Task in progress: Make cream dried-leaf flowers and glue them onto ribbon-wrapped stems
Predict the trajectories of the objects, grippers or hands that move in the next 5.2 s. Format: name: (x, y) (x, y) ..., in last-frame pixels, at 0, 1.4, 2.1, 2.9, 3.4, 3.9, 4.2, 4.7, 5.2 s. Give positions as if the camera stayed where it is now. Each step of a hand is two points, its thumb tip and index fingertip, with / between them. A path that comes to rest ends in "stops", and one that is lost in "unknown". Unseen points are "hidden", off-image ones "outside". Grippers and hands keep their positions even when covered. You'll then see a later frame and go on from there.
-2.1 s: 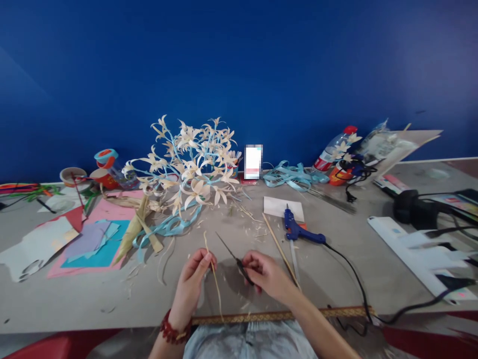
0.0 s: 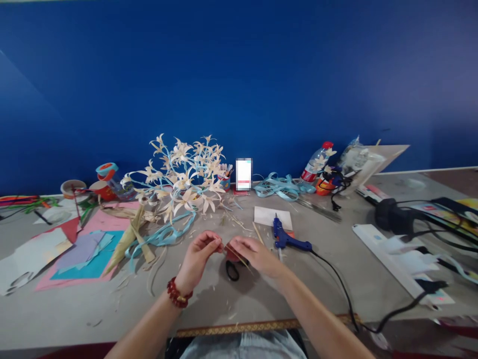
left hand: (219, 241)/(218, 240) (221, 245)/(222, 257) (218, 243)/(221, 252) (219, 244)/(222, 251) (221, 246)/(223, 254) (221, 247)/(225, 248) (218, 243)/(220, 253) (221, 246)/(224, 253) (220, 246)/(224, 251)

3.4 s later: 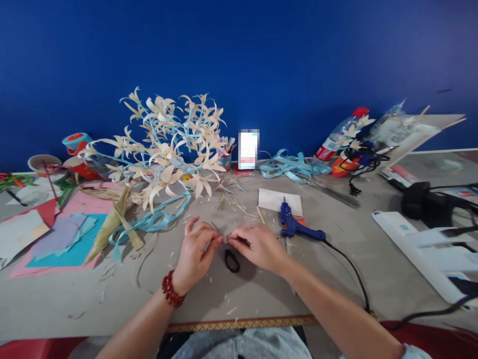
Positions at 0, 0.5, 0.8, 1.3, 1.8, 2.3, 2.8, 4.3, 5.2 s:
left hand: (219, 236)/(222, 245) (219, 237)/(225, 239) (216, 232)/(218, 244) (219, 237)/(223, 244) (219, 236)/(223, 242) (221, 238)/(224, 239) (223, 239)/(225, 239) (216, 234)/(218, 234) (218, 238)/(224, 237)

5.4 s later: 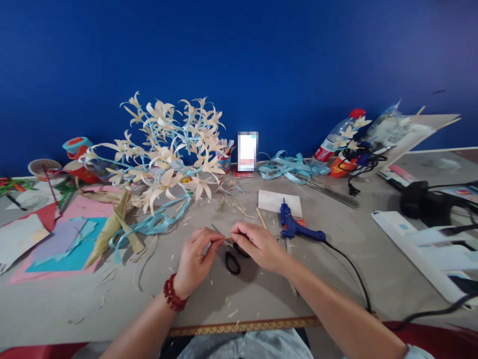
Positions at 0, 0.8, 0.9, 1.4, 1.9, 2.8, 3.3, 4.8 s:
left hand: (219, 241)/(225, 241) (219, 231)/(218, 251) (220, 233)/(218, 252) (219, 238)/(225, 250) (218, 238)/(222, 238) (219, 234)/(219, 234) (219, 236)/(219, 235) (222, 242)/(222, 245)
right hand: (235, 235)/(235, 242) (231, 241)/(230, 244) (230, 240)/(229, 244) (235, 241)/(228, 242) (232, 239)/(232, 243) (233, 241)/(224, 236) (227, 244)/(221, 241) (230, 247)/(220, 246)

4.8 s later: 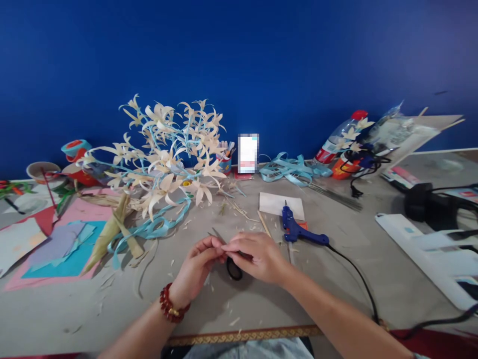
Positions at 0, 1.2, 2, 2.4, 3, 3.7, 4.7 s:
thin cream dried-leaf strip: (223, 248) (230, 243) (225, 250) (223, 248) (227, 248) (230, 256) (228, 252)
left hand: (224, 248)/(223, 251) (219, 252)/(227, 250) (221, 250)/(223, 252) (215, 242)/(215, 244) (217, 245)/(220, 243) (224, 252)/(227, 253) (219, 245)/(218, 250)
right hand: (232, 253)/(222, 252) (231, 246)/(225, 237) (225, 256)/(224, 255) (228, 253)/(228, 256) (230, 255)/(229, 258) (231, 265)/(233, 267) (224, 260)/(229, 264)

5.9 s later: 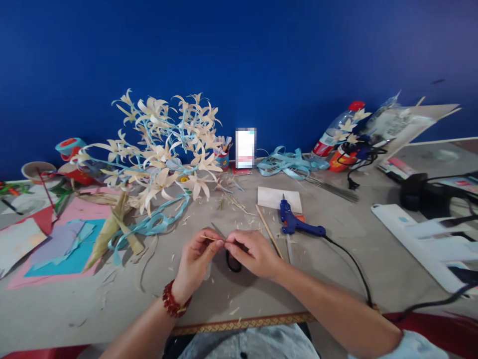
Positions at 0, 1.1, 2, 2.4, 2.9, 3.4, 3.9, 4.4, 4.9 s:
thin cream dried-leaf strip: (224, 241) (219, 237) (224, 244) (223, 241) (225, 239) (227, 253) (226, 241) (229, 246) (232, 255)
left hand: (222, 240)/(221, 242) (208, 235)/(209, 231) (222, 243)/(221, 245) (219, 240)/(221, 240) (221, 241)/(223, 242) (223, 245)/(225, 247) (221, 243)/(223, 246) (222, 243)/(224, 242) (221, 247)/(229, 246)
right hand: (227, 246)/(229, 253) (226, 243)/(221, 245) (229, 251)/(227, 257) (230, 246)/(226, 249) (231, 240)/(228, 241) (229, 244)/(230, 247) (230, 238)/(238, 224) (227, 239)/(231, 242) (233, 242)/(233, 248)

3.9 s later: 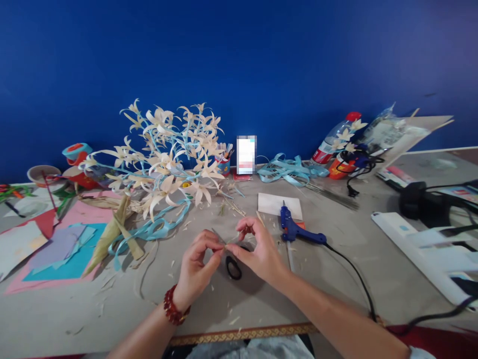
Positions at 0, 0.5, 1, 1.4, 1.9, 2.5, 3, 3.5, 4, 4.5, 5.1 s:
thin cream dried-leaf strip: (226, 247) (229, 253) (233, 261) (230, 258) (230, 250) (230, 250) (229, 244) stops
right hand: (230, 244)/(238, 231) (228, 246)/(232, 249) (234, 248)/(234, 255) (232, 252)/(233, 253) (233, 250)/(233, 251) (234, 254)/(233, 253) (234, 247)/(233, 247) (230, 245)/(227, 246) (234, 243)/(230, 246) (233, 245)/(229, 249) (233, 244)/(227, 243)

